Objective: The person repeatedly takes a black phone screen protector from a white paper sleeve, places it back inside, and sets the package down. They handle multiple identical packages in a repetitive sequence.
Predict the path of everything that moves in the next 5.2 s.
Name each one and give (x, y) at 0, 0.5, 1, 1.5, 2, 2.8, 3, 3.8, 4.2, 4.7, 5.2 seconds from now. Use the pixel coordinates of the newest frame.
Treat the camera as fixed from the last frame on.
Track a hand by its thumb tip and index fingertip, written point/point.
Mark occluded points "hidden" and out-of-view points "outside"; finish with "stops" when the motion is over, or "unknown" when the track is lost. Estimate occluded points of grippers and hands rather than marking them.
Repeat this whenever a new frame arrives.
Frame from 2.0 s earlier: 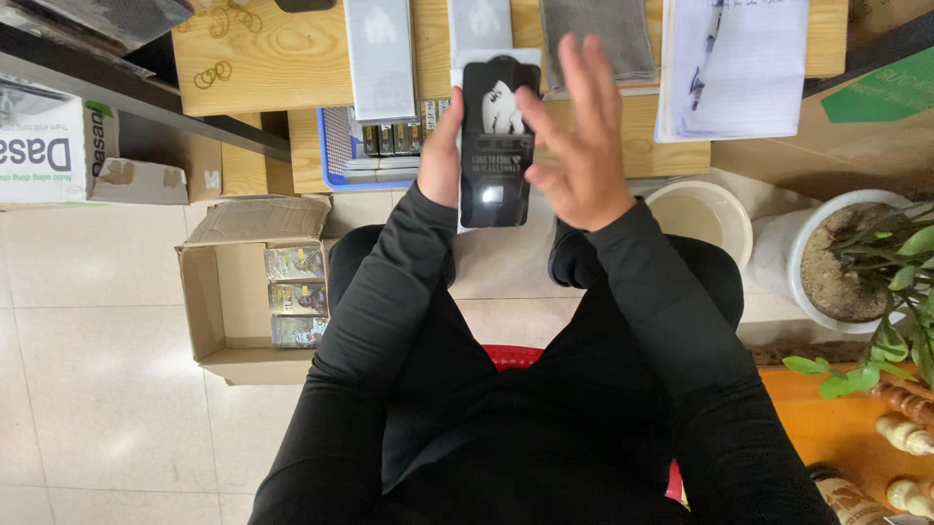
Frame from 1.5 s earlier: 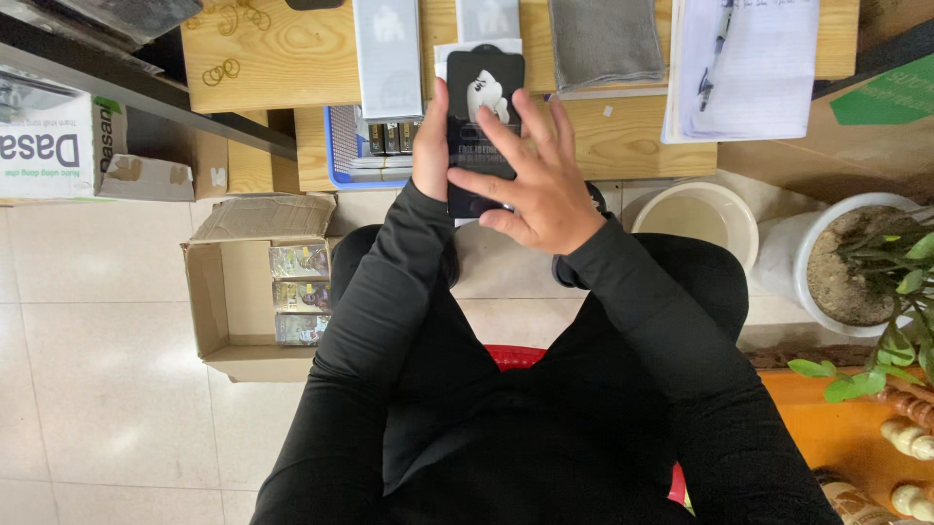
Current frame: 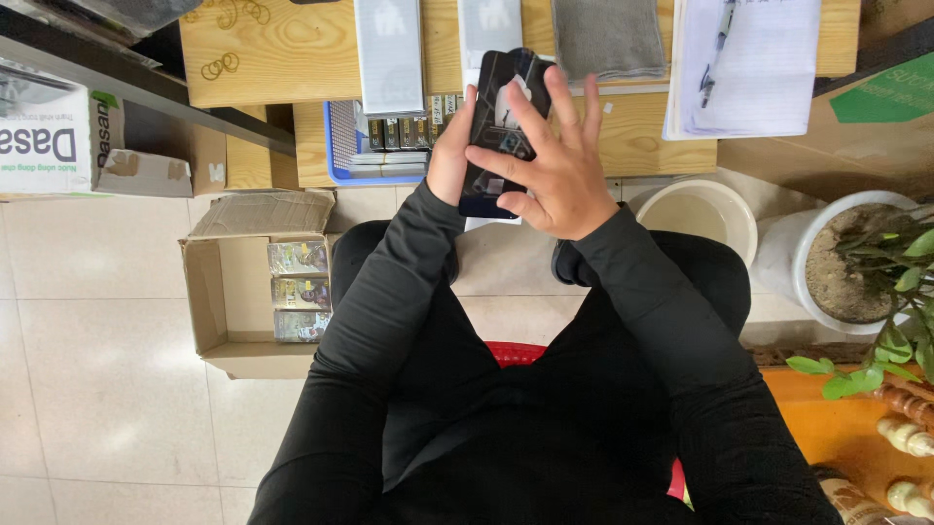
black screen protector: (505, 131) (529, 163) (521, 161) (510, 137) (503, 132) (417, 88) (406, 82) (427, 86) (434, 88) (446, 90) (473, 108)
white paper sleeve: (499, 140) (516, 157) (510, 155) (502, 140) (496, 135) (412, 92) (404, 88) (428, 96) (438, 107) (438, 102) (444, 111)
left hand: (471, 102)/(489, 93) (507, 115)/(566, 147) (507, 118)/(551, 147) (477, 105)/(539, 113) (465, 99)/(529, 101) (358, 63)/(434, 24) (340, 61)/(380, 19) (365, 63)/(386, 24) (373, 64)/(390, 27) (388, 64)/(397, 25) (447, 80)/(455, 20)
right hand: (504, 214)/(464, 155) (563, 161)/(531, 86) (541, 158)/(528, 79) (553, 138)/(555, 57) (567, 131)/(548, 60) (520, 178)/(479, 147) (519, 184)/(481, 143) (512, 205)/(494, 133) (496, 220)/(500, 133) (484, 240)/(468, 168) (496, 258)/(464, 192)

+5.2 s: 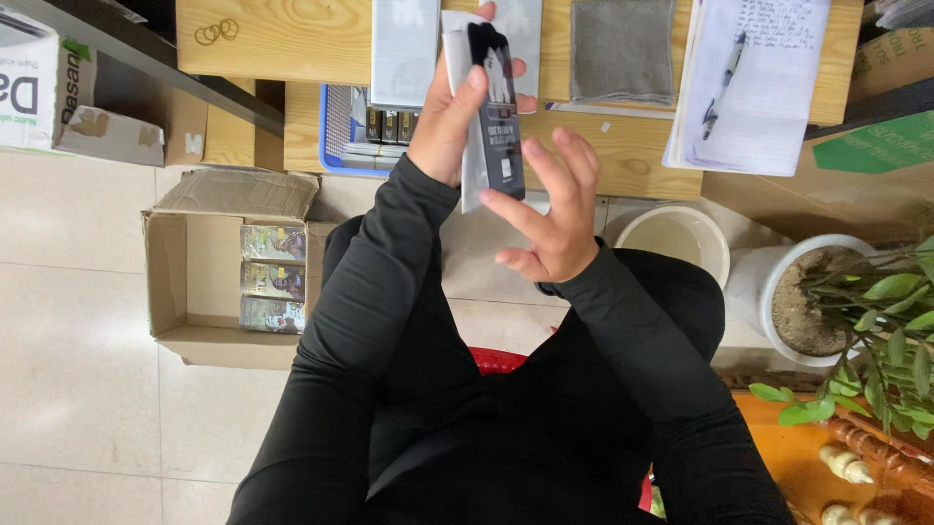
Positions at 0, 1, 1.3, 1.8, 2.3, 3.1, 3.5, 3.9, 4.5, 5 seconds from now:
black screen protector: (498, 112) (523, 148) (524, 151) (591, 114) (613, 123) (610, 126) (609, 130) (609, 129) (601, 136) (599, 128)
white paper sleeve: (467, 112) (506, 146) (501, 141) (490, 124) (501, 112) (515, 126) stops
left hand: (479, 81)/(488, 20) (548, 136)/(523, 61) (532, 120)/(519, 58) (483, 84)/(513, 64) (493, 87)/(494, 124) (512, 103)/(485, 152) (522, 113)/(476, 149) (525, 116)/(476, 149) (521, 111)/(486, 150) (520, 110)/(491, 151)
right hand: (509, 269)/(480, 198) (518, 170)/(547, 106) (521, 172)/(559, 100) (627, 116)/(584, 83) (662, 136)/(604, 91) (664, 133)/(593, 102) (662, 139)/(595, 101) (664, 137)/(595, 101) (660, 142)/(589, 103) (658, 132)/(587, 90)

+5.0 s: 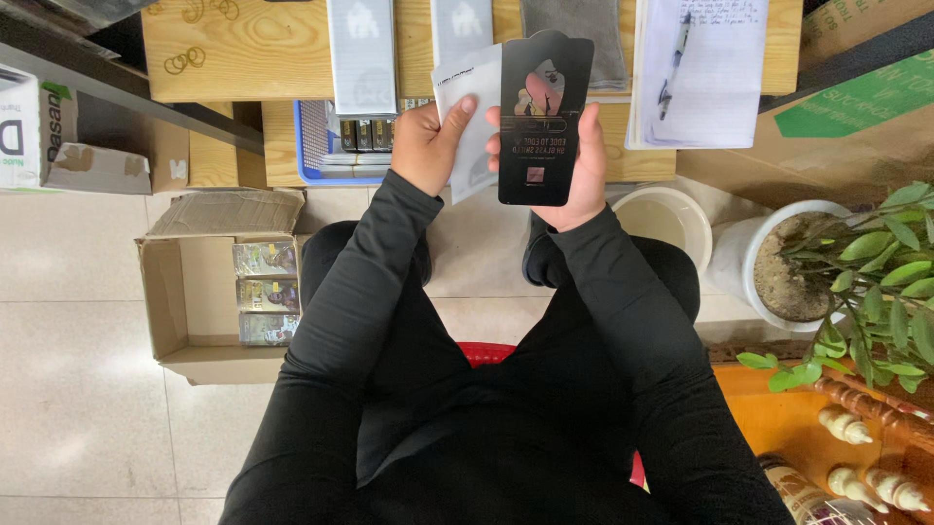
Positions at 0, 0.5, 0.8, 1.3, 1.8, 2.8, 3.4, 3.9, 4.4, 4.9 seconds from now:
black screen protector: (543, 120) (545, 112) (564, 104) (573, 100) (593, 91) (569, 98) (565, 95) (482, 107) hidden hidden
white paper sleeve: (470, 124) (471, 119) (472, 127) (473, 139) (479, 129) (481, 134) (492, 139) (479, 143) (487, 160) (482, 171)
left hand: (471, 109)/(449, 150) (469, 107)/(469, 135) (469, 123)/(472, 97) (478, 115)/(477, 120) (489, 126)/(490, 121) (494, 132)/(498, 125) (505, 138)/(508, 131) (491, 126)/(490, 122) (505, 135)/(496, 107) (501, 147)/(490, 109)
right hand: (594, 118)/(529, 84) (590, 105)/(535, 83) (583, 117)/(575, 59) (589, 120)/(577, 56) (619, 89)/(669, 39) (601, 81)/(658, 53) (535, 106)/(636, 55) (483, 163)/(495, 90) (505, 142)/(500, 114) (500, 154)/(501, 133)

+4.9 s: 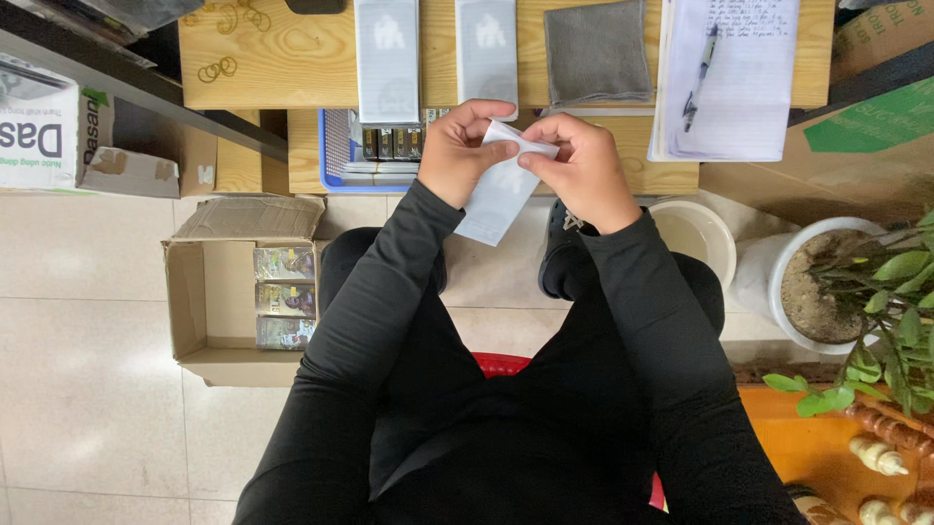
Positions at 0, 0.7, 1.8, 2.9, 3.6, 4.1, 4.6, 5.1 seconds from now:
white paper sleeve: (504, 181) (501, 186) (556, 146) (501, 177) (524, 184) (539, 163) (471, 112) (384, 59)
left hand: (523, 158)/(513, 119) (515, 142)/(513, 158) (527, 147)/(520, 174) (495, 120)/(491, 135) (508, 129)/(521, 127) (529, 150)/(516, 168) (450, 92)/(453, 85) (354, 68)/(363, 37)
right hand: (522, 164)/(524, 143) (524, 150)/(526, 140) (551, 123)/(543, 148) (549, 125)/(546, 136) (540, 129)/(550, 158) (582, 105)/(575, 117) (495, 165)/(503, 182) (496, 175)/(493, 172)

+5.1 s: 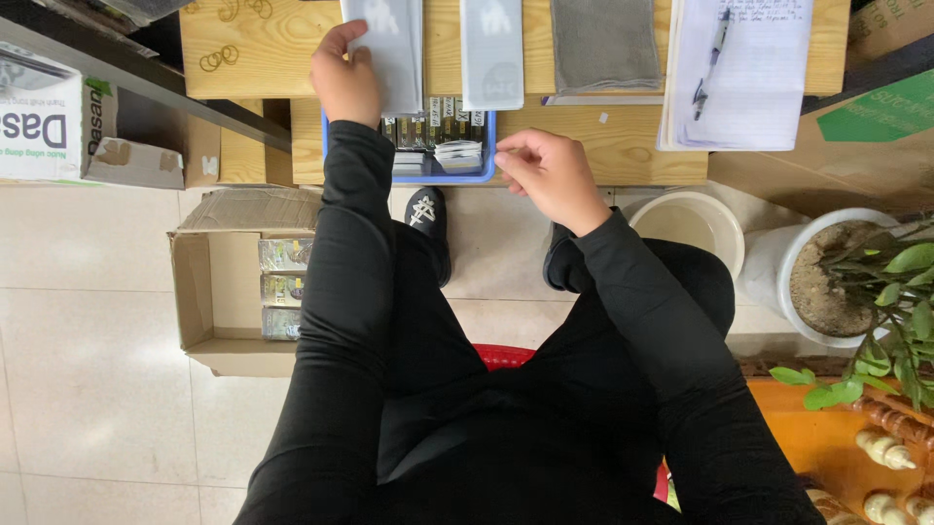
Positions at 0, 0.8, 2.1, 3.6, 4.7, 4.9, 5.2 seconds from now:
white paper sleeve: (387, 47) (391, 26) (391, 79) stops
white paper sleeve: (492, 45) (492, 45) (498, 50) (434, 354) (578, 422) (580, 360) (581, 344)
black screen protector: hidden hidden hidden (494, 81) (587, 134) (639, 102) (597, 147)
left hand: (357, 56)/(366, 24) (430, 84)/(370, 36) (485, 106)/(486, 123) (448, 121)/(543, 136) (515, 200)/(604, 224) (541, 215)/(622, 242) (523, 187)/(605, 207)
right hand: (501, 165)/(498, 162) (490, 182)/(490, 173) (554, 124)/(550, 118) (483, 214)/(491, 228) (662, 109)/(585, 73) (733, 50)/(657, 44) (694, 86)/(631, 50)

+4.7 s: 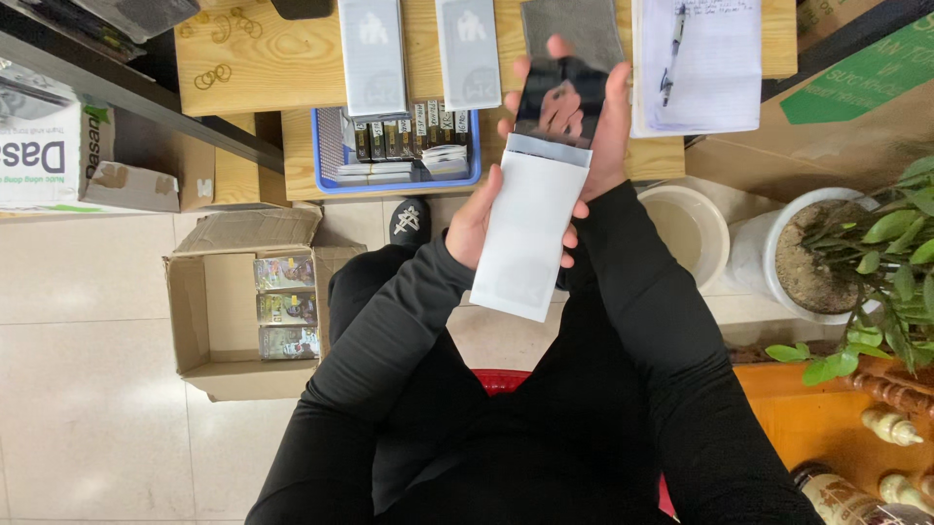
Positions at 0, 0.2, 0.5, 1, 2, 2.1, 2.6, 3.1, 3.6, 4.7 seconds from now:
white paper sleeve: (530, 227) (546, 241) (532, 221) (513, 196) (463, 156) (447, 146) (437, 147) (486, 176) (449, 152) (478, 171)
black screen protector: (559, 109) (604, 77) (569, 123) (515, 193) (465, 154) (448, 145) (438, 139) (494, 175) (451, 145) (479, 165)
left hand: (495, 174)/(582, 193) (522, 189)/(601, 211) (502, 163)/(581, 178) (478, 148)/(554, 154) (424, 108)/(481, 100) (400, 104)/(474, 98) (389, 101)/(462, 92) (464, 132)/(521, 141) (404, 100)/(476, 102) (446, 117)/(501, 112)
right hand: (625, 79)/(552, 53) (683, 20)/(615, 22) (652, 57)/(592, 30) (552, 122)/(524, 119) (484, 235)/(446, 177) (469, 253)/(431, 198) (465, 250)/(424, 209) (534, 170)/(497, 119) (470, 266)/(437, 205) (509, 239)/(480, 162)

